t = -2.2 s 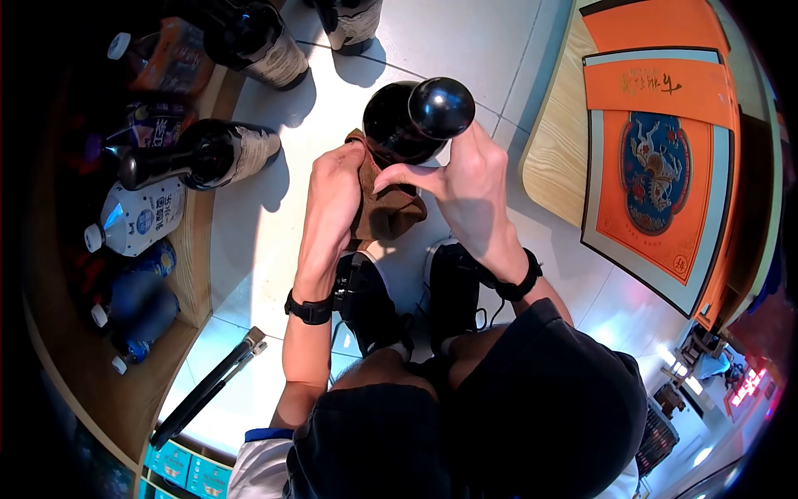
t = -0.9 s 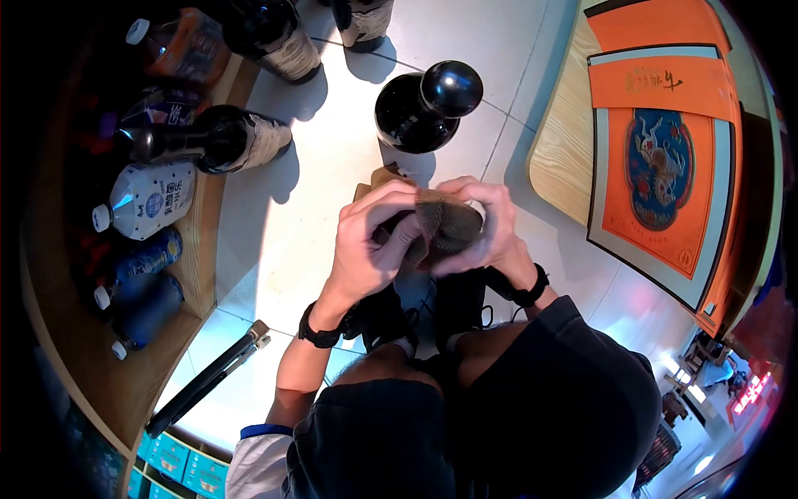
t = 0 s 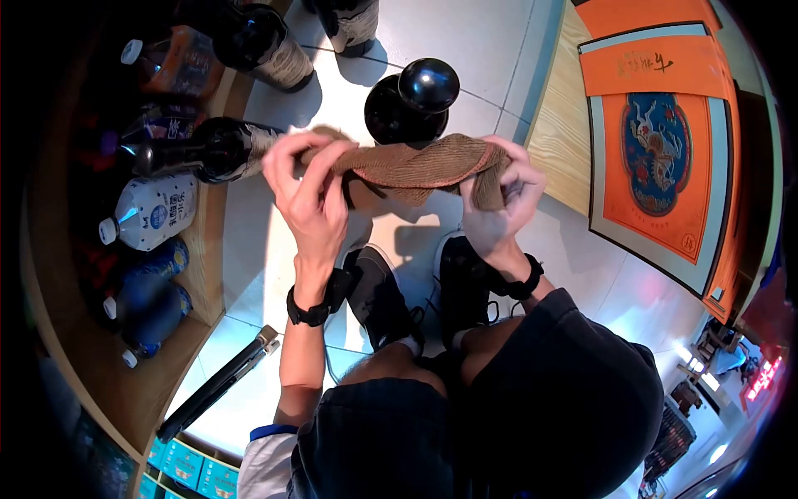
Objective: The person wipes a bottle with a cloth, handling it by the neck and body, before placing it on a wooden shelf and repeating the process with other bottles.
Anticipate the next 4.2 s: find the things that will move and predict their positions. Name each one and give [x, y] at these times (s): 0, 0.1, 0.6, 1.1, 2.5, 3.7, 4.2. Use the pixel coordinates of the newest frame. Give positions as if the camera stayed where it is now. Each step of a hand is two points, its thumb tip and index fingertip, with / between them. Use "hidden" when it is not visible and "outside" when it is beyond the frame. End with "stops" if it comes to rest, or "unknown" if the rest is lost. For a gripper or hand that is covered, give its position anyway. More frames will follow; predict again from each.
brown cloth: [409, 166] [407, 153] [411, 148] [408, 149] [424, 160] [445, 199] [431, 175]
left hand: [334, 163]/[347, 143] [333, 144]/[357, 119] [389, 131]/[376, 73] [402, 154]/[357, 93] [389, 151]/[377, 121] [375, 151]/[344, 128] [477, 108]/[453, 50]
right hand: [465, 162]/[484, 173] [469, 152]/[482, 142] [438, 135]/[464, 80] [439, 145]/[451, 96] [451, 145]/[445, 100] [436, 195]/[477, 155] [421, 162]/[457, 114]

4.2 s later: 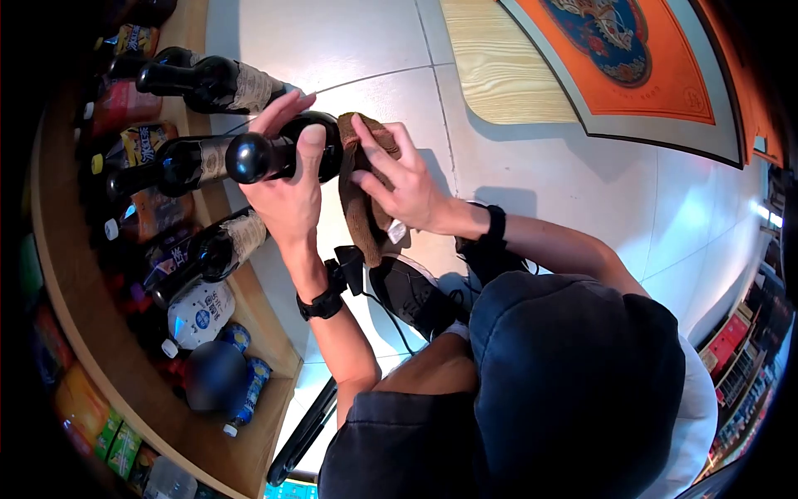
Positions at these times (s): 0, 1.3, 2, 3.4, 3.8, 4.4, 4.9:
brown cloth: [364, 185] [367, 178] [380, 180] [399, 175] [383, 158] [383, 166] [379, 166]
left hand: [330, 118]/[286, 84] [314, 111]/[310, 105] [313, 111]/[312, 107] [313, 112]/[288, 110] [307, 105]/[287, 113] [299, 118]/[287, 113] [301, 119]/[288, 115]
right hand: [353, 177]/[349, 120] [360, 159]/[355, 114] [368, 152]/[353, 118] [375, 136]/[359, 110] [357, 109]/[347, 100] [351, 117]/[345, 114] [346, 116]/[341, 118]

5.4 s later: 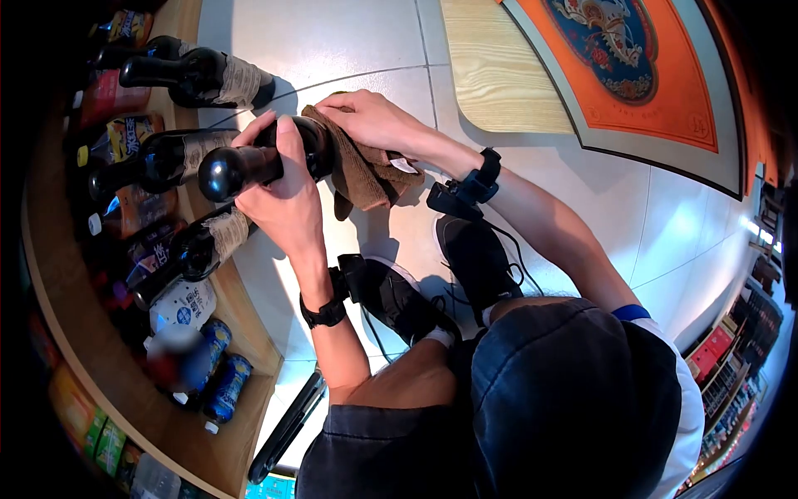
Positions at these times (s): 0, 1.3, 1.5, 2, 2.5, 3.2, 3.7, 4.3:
brown cloth: [362, 168] [369, 212] [377, 246] [289, 317] [288, 233] [293, 196] [314, 188] [319, 184]
left hand: [282, 119]/[272, 115] [242, 208]/[214, 130] [270, 336]/[197, 233] [312, 288]/[294, 252] [276, 233]/[237, 221] [262, 185]/[264, 166] [273, 174]/[281, 155] [278, 165]/[290, 148]
right hand: [322, 108]/[319, 110] [378, 157]/[366, 115] [378, 271]/[353, 217] [306, 357]/[263, 339] [270, 182]/[279, 111] [267, 172]/[262, 132] [265, 180]/[265, 132] [265, 187]/[265, 137]

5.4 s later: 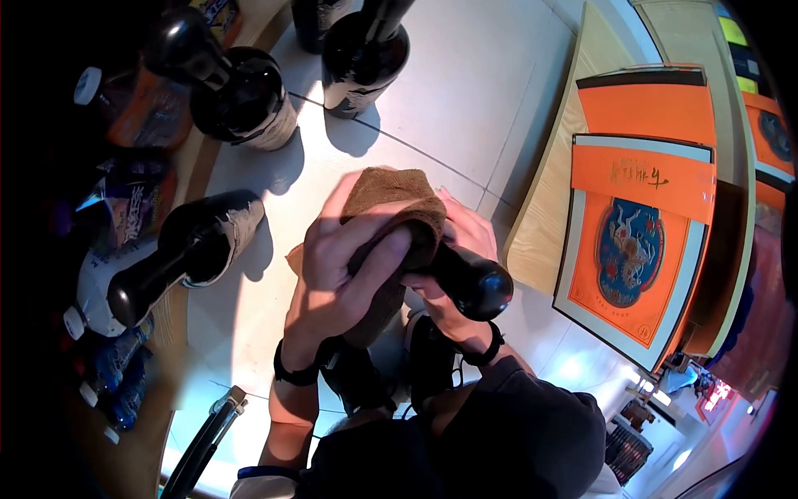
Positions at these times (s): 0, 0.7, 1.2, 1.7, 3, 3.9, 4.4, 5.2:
dark wine bottle with metallic label: [418, 249] [414, 242] [410, 236] [407, 238] [407, 235] [413, 234] [413, 234] [407, 240]
brown cloth: [389, 218] [374, 212] [364, 208] [356, 213] [343, 235] [393, 343] [500, 268] [445, 225]
left hand: [394, 230]/[408, 200] [365, 178]/[399, 171] [361, 179]/[386, 178] [353, 183]/[376, 178] [339, 198]/[338, 196] [380, 345]/[374, 324] [460, 311]/[388, 205] [436, 237]/[382, 143]
right hand: [384, 281]/[430, 197] [400, 250]/[448, 221] [408, 246]/[450, 228] [392, 272]/[449, 227] [396, 260]/[449, 219] [440, 387]/[463, 315] [522, 262]/[530, 227] [437, 199]/[413, 181]

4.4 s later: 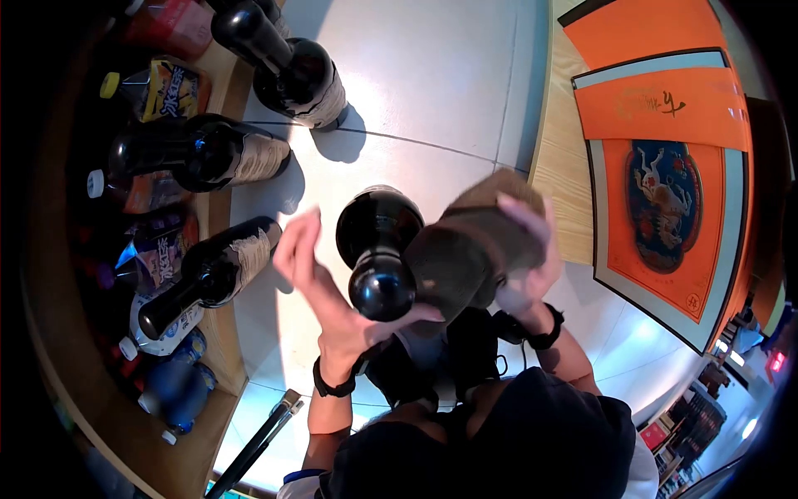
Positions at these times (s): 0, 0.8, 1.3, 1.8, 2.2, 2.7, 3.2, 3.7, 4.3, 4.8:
dark wine bottle with metallic label: [379, 231] [369, 239] [375, 231] [379, 226] [381, 225] [381, 225] [382, 224] [380, 227] [375, 230] [363, 233]
brown cloth: [468, 253] [405, 216] [416, 217] [419, 214] [417, 215] [414, 214] [417, 223] [423, 237] [433, 236] [434, 233]
left hand: [438, 303]/[313, 216] [397, 230]/[321, 155] [432, 257]/[335, 154] [437, 252]/[336, 154] [442, 254]/[329, 157] [435, 253]/[335, 163] [432, 251]/[352, 174] [422, 250]/[358, 179] [439, 269]/[340, 179] [409, 242]/[360, 192]
right hand: [495, 242]/[497, 199] [387, 193]/[370, 179] [383, 171]/[376, 181] [388, 180]/[363, 174] [384, 178]/[366, 173] [383, 178]/[366, 172] [385, 175]/[378, 171] [415, 181]/[406, 184] [462, 182]/[454, 190] [470, 185]/[449, 188]

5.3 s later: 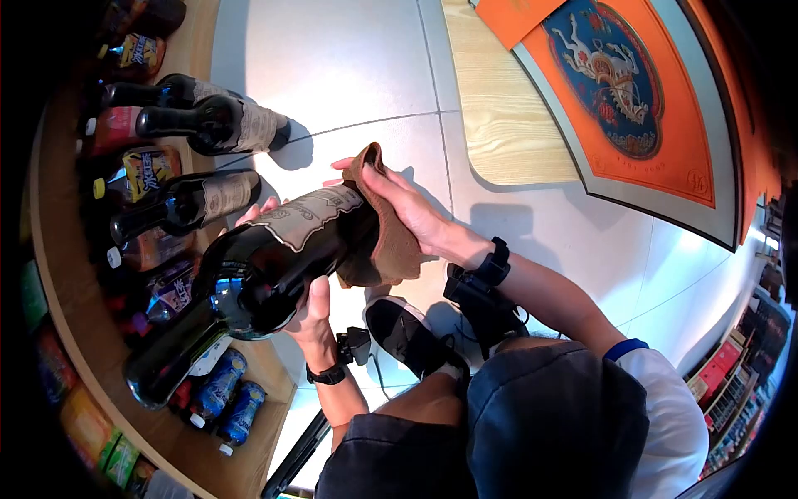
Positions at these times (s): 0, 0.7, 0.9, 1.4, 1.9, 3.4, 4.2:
dark wine bottle with metallic label: [274, 259] [306, 302] [313, 302] [302, 292] [297, 296] [292, 313] [315, 348]
brown cloth: [384, 227] [428, 238] [435, 246] [418, 255] [409, 233] [414, 254] [449, 300]
left hand: [327, 266]/[237, 220] [351, 362]/[223, 262] [355, 390]/[227, 271] [335, 367]/[200, 266] [332, 359]/[206, 270] [341, 406]/[187, 305] [381, 416]/[209, 338]
right hand: [369, 153]/[334, 165] [353, 200]/[348, 225] [389, 227]/[357, 235] [413, 242]/[386, 232] [398, 239]/[385, 234] [382, 199]/[346, 172] [396, 236]/[363, 257]

